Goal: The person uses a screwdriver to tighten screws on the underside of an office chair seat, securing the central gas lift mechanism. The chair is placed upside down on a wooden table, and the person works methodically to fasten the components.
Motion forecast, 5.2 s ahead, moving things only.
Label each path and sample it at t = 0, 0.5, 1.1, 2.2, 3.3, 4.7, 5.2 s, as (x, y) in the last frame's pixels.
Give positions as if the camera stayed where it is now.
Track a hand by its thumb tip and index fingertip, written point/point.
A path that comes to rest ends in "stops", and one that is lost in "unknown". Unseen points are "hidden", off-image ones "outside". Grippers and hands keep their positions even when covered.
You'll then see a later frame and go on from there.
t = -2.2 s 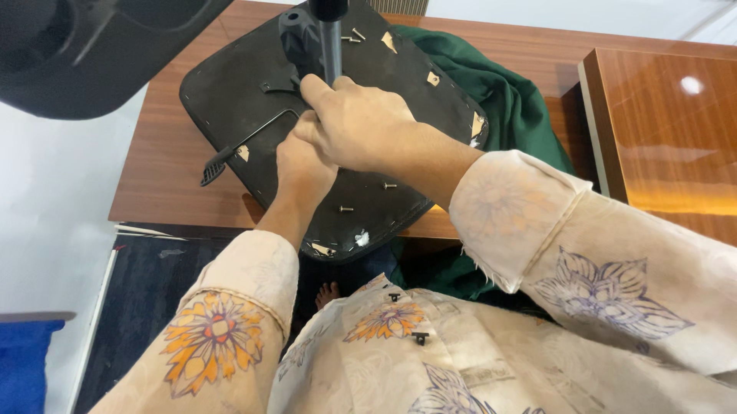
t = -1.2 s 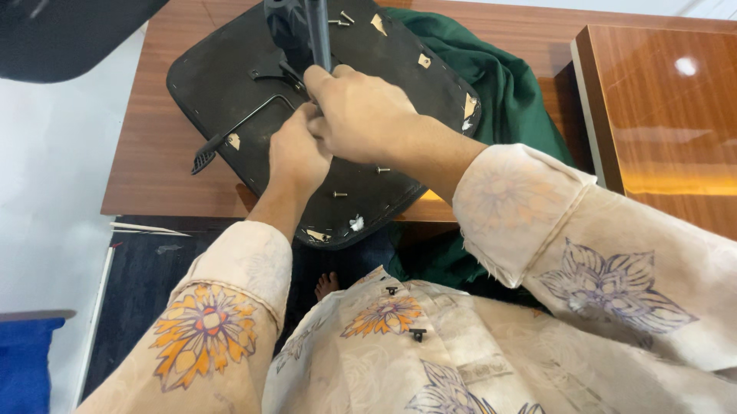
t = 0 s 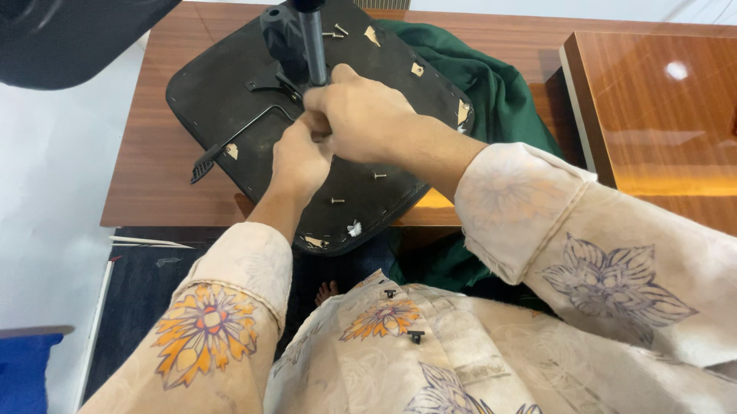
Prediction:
black-handled screwdriver: (319, 133) (319, 132) hidden hidden (314, 138) (356, 99) (390, 131)
left hand: (332, 142)/(327, 123) (331, 138)/(328, 120) (331, 138)/(319, 127) (332, 139)/(327, 127) (333, 148)/(322, 135) (318, 172)/(313, 146) (313, 178)/(311, 157)
right hand: (317, 148)/(316, 120) (317, 137)/(310, 105) (301, 121)/(323, 97) (305, 124)/(332, 99) (310, 138)/(306, 109) (368, 93)/(363, 71) (407, 113)/(414, 103)

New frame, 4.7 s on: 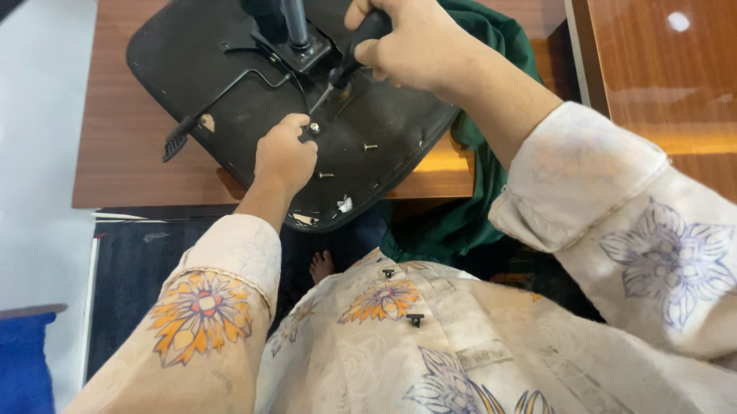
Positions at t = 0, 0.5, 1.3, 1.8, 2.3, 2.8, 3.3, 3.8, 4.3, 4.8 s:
black-handled screwdriver: (349, 63) (386, 98) (398, 105) (409, 119) (457, 87) (416, 106) (413, 111) (417, 115) (383, 147) (379, 119)
black office chair: (290, 83) (290, 83) (290, 83) (290, 83) (301, 113) (315, 98) (324, 84) (329, 82) (313, 86) (306, 91)
silver screw: (314, 128) (307, 141) (342, 154) stops
left hand: (310, 145)/(304, 117) (305, 151)/(302, 129) (304, 167)/(295, 150) (304, 184)/(278, 156) (338, 220)/(266, 186) (319, 224)/(257, 179) (293, 205)/(238, 151) (304, 203)/(254, 156) (324, 195)/(300, 153) (333, 195)/(314, 158)
right hand: (362, 56)/(356, 31) (404, 78)/(411, 67) (435, 104)/(426, 105) (433, 144)/(425, 139) (448, 93)/(454, 80) (433, 143)/(442, 111) (423, 148)/(434, 117) (426, 153)/(440, 125) (389, 164)/(397, 160) (397, 121)/(402, 116)

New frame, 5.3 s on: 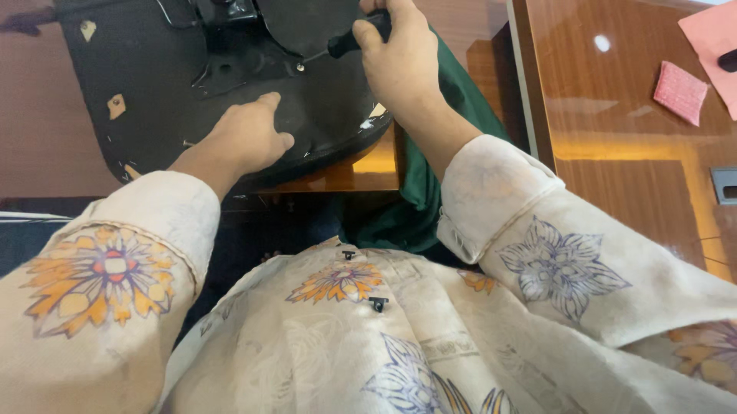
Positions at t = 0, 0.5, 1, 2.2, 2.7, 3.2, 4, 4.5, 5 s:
black-handled screwdriver: (343, 44) (342, 46) (315, 37) (324, 29) (320, 25) (305, 11) (306, 9) outside outside
left hand: (284, 141)/(267, 95) (295, 146)/(286, 103) (321, 70)/(321, 33) (333, 69)/(336, 42) (312, 68)/(306, 31) (305, 44)/(308, 3) (323, 34)/outside (312, 6)/outside outside
right hand: (359, 24)/(370, 9) (351, 28)/(361, 5) (316, 41)/(328, 13) (308, 36)/(336, 5) (330, 22)/outside (314, 20)/outside (318, 36)/outside (324, 11)/outside (324, 24)/outside

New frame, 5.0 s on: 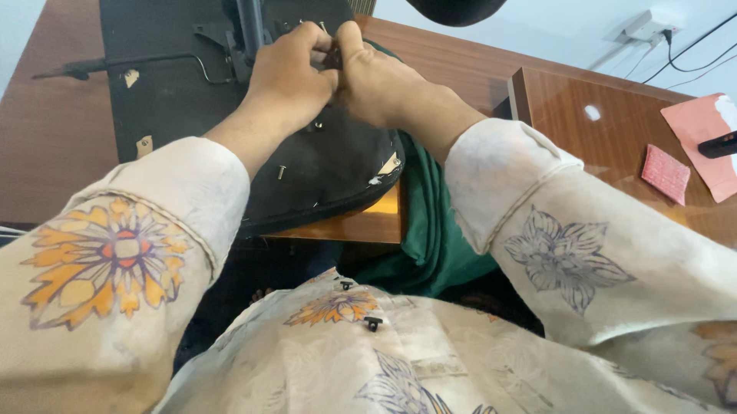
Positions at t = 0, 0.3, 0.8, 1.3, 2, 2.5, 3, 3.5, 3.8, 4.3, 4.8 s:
black-handled screwdriver: (330, 60) (318, 55) (324, 75) (314, 89) (311, 91) (311, 92) (313, 94) (315, 91) (319, 86) (320, 78) (325, 69)
left hand: (341, 72)/(331, 41) (342, 71)/(306, 43) (334, 101)/(320, 77) (337, 106)/(325, 90) (321, 105)/(319, 87) (324, 101)/(327, 91) (329, 97)/(334, 91) (339, 102)/(336, 91) (335, 99)/(335, 91) (333, 102)/(335, 88) (326, 109)/(334, 83)
right hand: (332, 93)/(348, 50) (346, 67)/(329, 45) (331, 86)/(306, 63) (315, 105)/(310, 80) (305, 82)/(327, 66) (315, 97)/(326, 78) (316, 91)/(331, 75) (318, 92)/(332, 67) (305, 86)/(332, 63) (304, 84)/(318, 52) (305, 79)/(319, 45)

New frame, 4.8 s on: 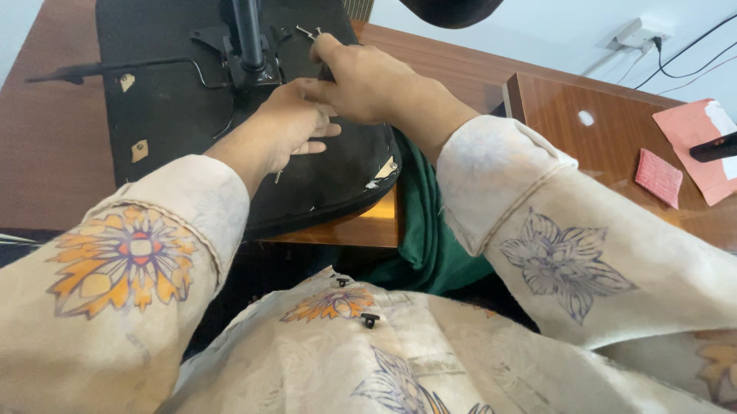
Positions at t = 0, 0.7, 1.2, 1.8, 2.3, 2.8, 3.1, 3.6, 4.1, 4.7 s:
black-handled screwdriver: (325, 76) (328, 77) (319, 69) (321, 72) (309, 86) (315, 80) (315, 83) stops
left hand: (326, 115)/(334, 90) (325, 103)/(326, 78) (327, 105)/(312, 79) (332, 108)/(322, 89) (330, 105)/(322, 82) (331, 107)/(326, 91) stops
right hand: (305, 86)/(320, 53) (340, 93)/(331, 61) (314, 89)/(314, 55) (314, 84)/(318, 60) (312, 91)/(290, 63) (309, 86)/(301, 68) (316, 86)/(315, 62) (325, 100)/(312, 72) (324, 98)/(325, 69) (320, 100)/(314, 74)

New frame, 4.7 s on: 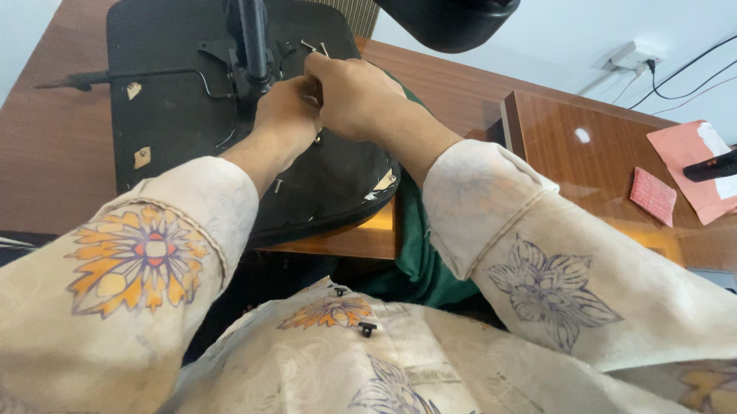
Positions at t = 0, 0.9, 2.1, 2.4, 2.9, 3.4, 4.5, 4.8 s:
black-handled screwdriver: (313, 92) (312, 99) (325, 86) (332, 73) (331, 71) (332, 77) (332, 70) (328, 81)
left hand: (331, 108)/(324, 95) (328, 113)/(326, 105) (342, 102)/(340, 92) (336, 114)/(340, 91) (337, 111)/(333, 83) stops
right hand: (321, 105)/(316, 80) (325, 107)/(334, 78) (327, 97)/(317, 77) (322, 88)/(345, 69) (326, 83)/(343, 69) (337, 82)/(336, 59) (327, 78)/(331, 58) (334, 83)/(325, 66)

